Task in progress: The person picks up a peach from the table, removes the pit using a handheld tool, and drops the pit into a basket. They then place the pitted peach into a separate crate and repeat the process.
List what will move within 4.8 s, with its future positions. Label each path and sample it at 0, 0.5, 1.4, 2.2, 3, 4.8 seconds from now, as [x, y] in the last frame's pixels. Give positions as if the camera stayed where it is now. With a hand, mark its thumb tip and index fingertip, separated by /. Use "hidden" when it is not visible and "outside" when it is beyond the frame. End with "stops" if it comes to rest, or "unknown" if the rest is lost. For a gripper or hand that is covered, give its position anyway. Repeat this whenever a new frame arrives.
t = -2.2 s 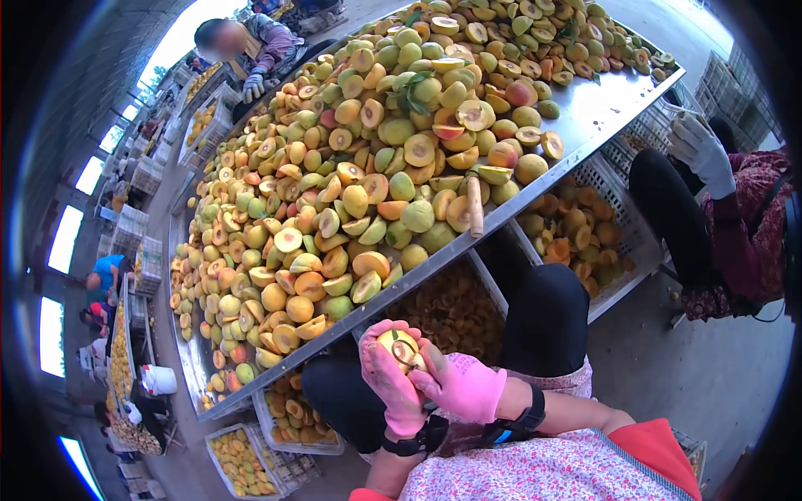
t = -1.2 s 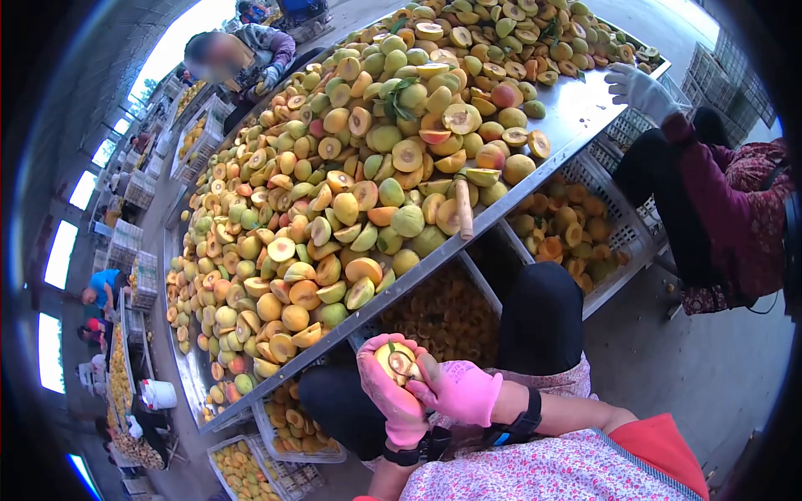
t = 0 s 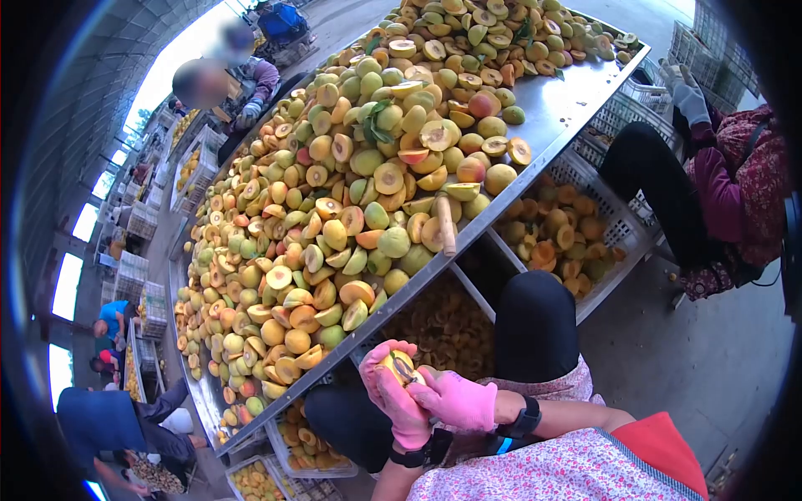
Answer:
wooden-handled pitting tool: [415, 377] [408, 390] [416, 406] [420, 389] [414, 354] [420, 367]
yellow peach half with leaf bit: [396, 367] [394, 377] [403, 393] [400, 370] [400, 378] hidden
yellow-orange peach half: [309, 357] [309, 357] [309, 357] [309, 357] [309, 357] [299, 342]
left hand: [381, 372]/[388, 349] [394, 371]/[394, 359] [395, 378]/[423, 388] [374, 343]/[412, 353] [375, 365]/[393, 343] [278, 344]/[283, 326]
right hand: [408, 388]/[415, 389] [406, 403]/[413, 405] [421, 406]/[438, 425] [416, 409]/[421, 411] [406, 370]/[410, 352] [419, 387]/[425, 366]

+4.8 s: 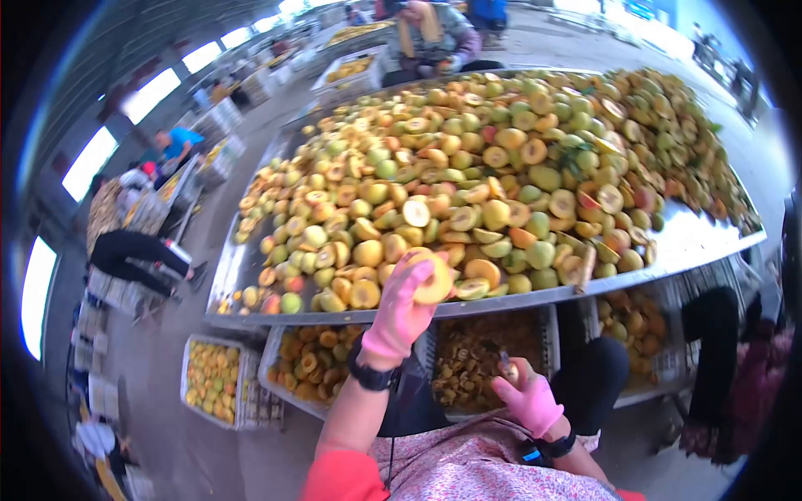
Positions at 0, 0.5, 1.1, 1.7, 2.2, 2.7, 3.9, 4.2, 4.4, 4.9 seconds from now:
wooden-handled pitting tool: [506, 366] [511, 382] [509, 391] [495, 390] [490, 388] [494, 383] [497, 388] [482, 393] [479, 392] [481, 386]
yellow-orange peach half: [429, 279] [500, 368] [507, 373] [495, 371] [487, 372] [477, 365] [484, 376] [477, 376] stops
left hand: [425, 269]/[434, 257] [489, 347]/[502, 346] [503, 359]/[517, 355] [501, 354]/[506, 355] [483, 342]/[505, 357] [456, 334]/[485, 340] [476, 358]/[488, 349] [471, 359]/[484, 355] [468, 346]/[485, 359] [460, 339]/[492, 362]
right hand: [496, 382]/[508, 368] [500, 397]/[517, 391] [499, 402]/[511, 395] [485, 399]/[492, 395] [480, 400]/[491, 395] [484, 394]/[497, 386] [487, 402]/[502, 396] [477, 400]/[474, 405] [474, 397]/[471, 402] [483, 390]/[480, 416]

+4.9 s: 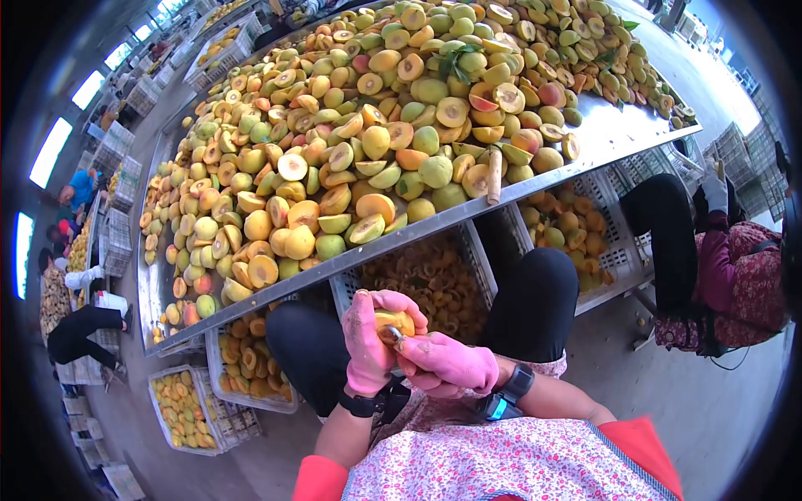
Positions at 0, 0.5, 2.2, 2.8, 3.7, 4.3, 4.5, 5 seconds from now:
wooden-handled pitting tool: [401, 338] [410, 350] hidden hidden hidden [426, 321] stops
yellow-orange peach half: [392, 326] [392, 317] hidden [408, 290] [395, 297] [393, 300] stops
left hand: [354, 293]/[404, 308] [355, 283]/[395, 290] unknown
right hand: [404, 343]/[413, 372] [406, 367]/[404, 368] unknown

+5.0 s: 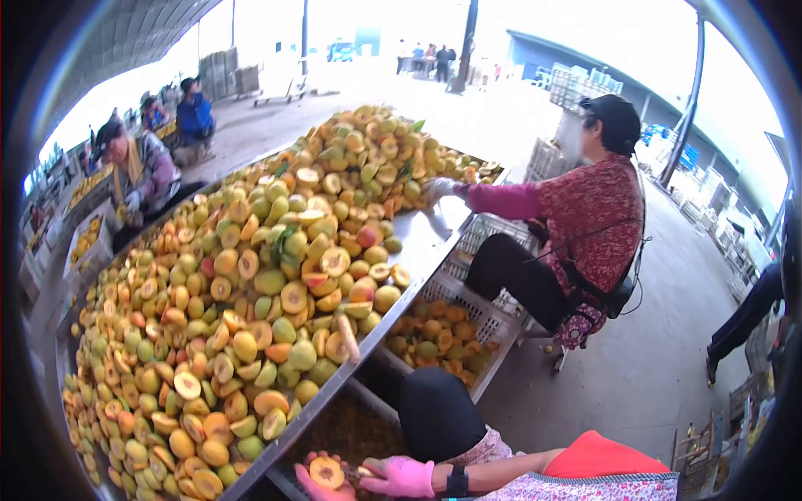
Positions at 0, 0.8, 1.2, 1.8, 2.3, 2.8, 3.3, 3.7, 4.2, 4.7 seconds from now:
wooden-handled pitting tool: [363, 472] [345, 475] [344, 479] [346, 486] [359, 486] [371, 488] [374, 488] [379, 495] [380, 488] [374, 471]
yellow-orange peach half: [327, 472] [326, 472] [324, 473] [328, 475] [340, 474] [359, 479] [370, 476] [372, 486] [372, 480] [302, 494]
left hand: [291, 465]/[310, 453] [296, 469]/[313, 457] [295, 472]/[313, 461] [300, 471]/[321, 462] [318, 470]/[346, 465] [337, 470]/[364, 469] [343, 468]/[373, 468] [347, 474]/[376, 476] [350, 472]/[371, 471] [267, 493]/[301, 481]
right hand: [364, 482]/[367, 472] [345, 483]/[351, 471] [347, 491]/[344, 470] [345, 497]/[354, 495] [358, 496]/[373, 500] [373, 499]/outside outside outside [384, 500]/outside [384, 481]/[378, 483]

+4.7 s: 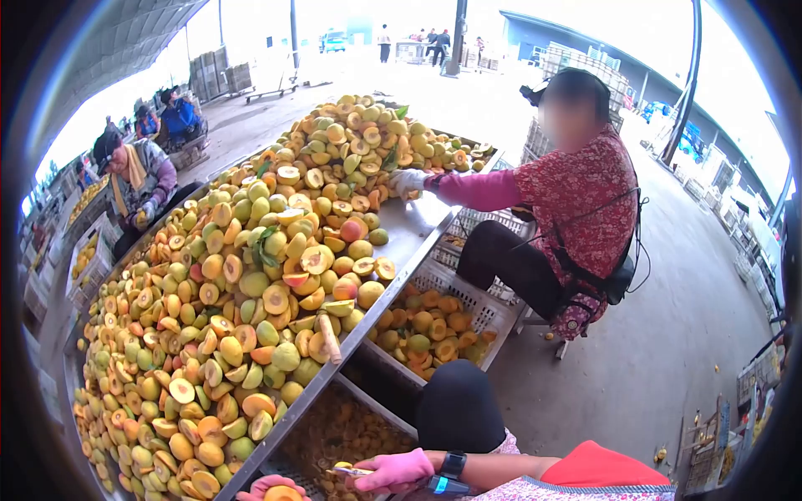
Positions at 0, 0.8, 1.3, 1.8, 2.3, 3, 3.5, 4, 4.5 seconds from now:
wooden-handled pitting tool: [357, 472] [364, 477] [354, 479] [340, 480] [323, 482] [332, 486] [333, 469] [339, 480] [339, 484]
yellow peach half: [207, 485] [207, 485] [229, 485] [257, 484] [294, 480] [310, 482] [315, 475] [320, 479] [321, 481]
left hand: [248, 493]/[281, 482] outside [203, 478]/[189, 467] [174, 485]/[181, 467] [250, 478]/[279, 459] [275, 483]/[297, 468] [301, 465]/[308, 456] [280, 476]/[308, 462] [287, 479]/[311, 466]
right hand: [366, 482]/[362, 483] [365, 487]/[363, 471] [370, 485]/[370, 477] [364, 476]/[368, 469] [333, 495]/[325, 475] [336, 500]/[340, 483] [335, 484]/[335, 469] [344, 495]/[344, 472] [343, 497]/[351, 483]

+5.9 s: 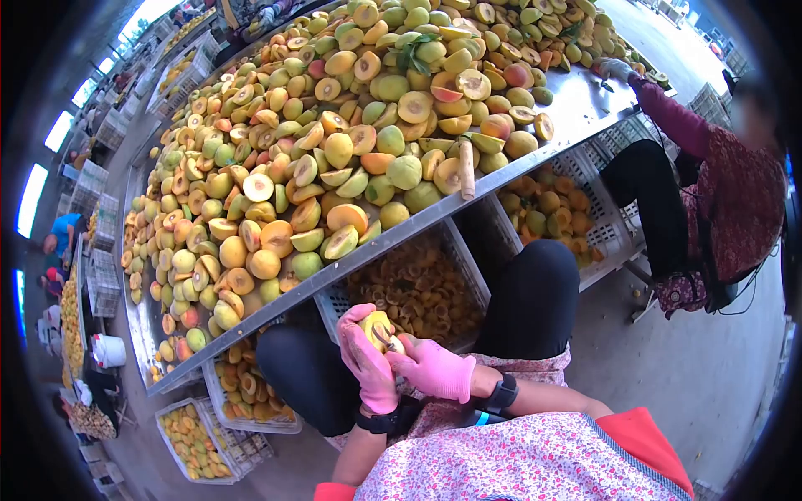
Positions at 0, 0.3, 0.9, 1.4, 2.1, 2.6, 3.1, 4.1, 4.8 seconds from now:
wooden-handled pitting tool: [393, 343] [397, 343] [389, 335] [393, 328] [410, 304] [388, 338] [396, 329] [396, 349] [394, 358]
yellow peach half: [376, 331] [381, 330] [375, 320] [359, 324] [390, 323] [390, 314] [377, 321] [382, 331] [384, 343]
left hand: [351, 326]/[369, 313] [356, 323]/[375, 313] [342, 303]/[369, 302] [324, 314]/[352, 295] [364, 310]/[377, 302] [360, 308]/[376, 300] [339, 306]/[365, 297] [341, 312]/[383, 314] [353, 317]/[390, 328]
right hand: [386, 355]/[395, 352] [390, 353]/[397, 368] [385, 353]/[398, 342] [382, 345]/[389, 336] [403, 325]/[408, 296] [387, 354]/[386, 325] [397, 348]/[405, 317] [390, 361]/[397, 356] [392, 369]/[405, 390]

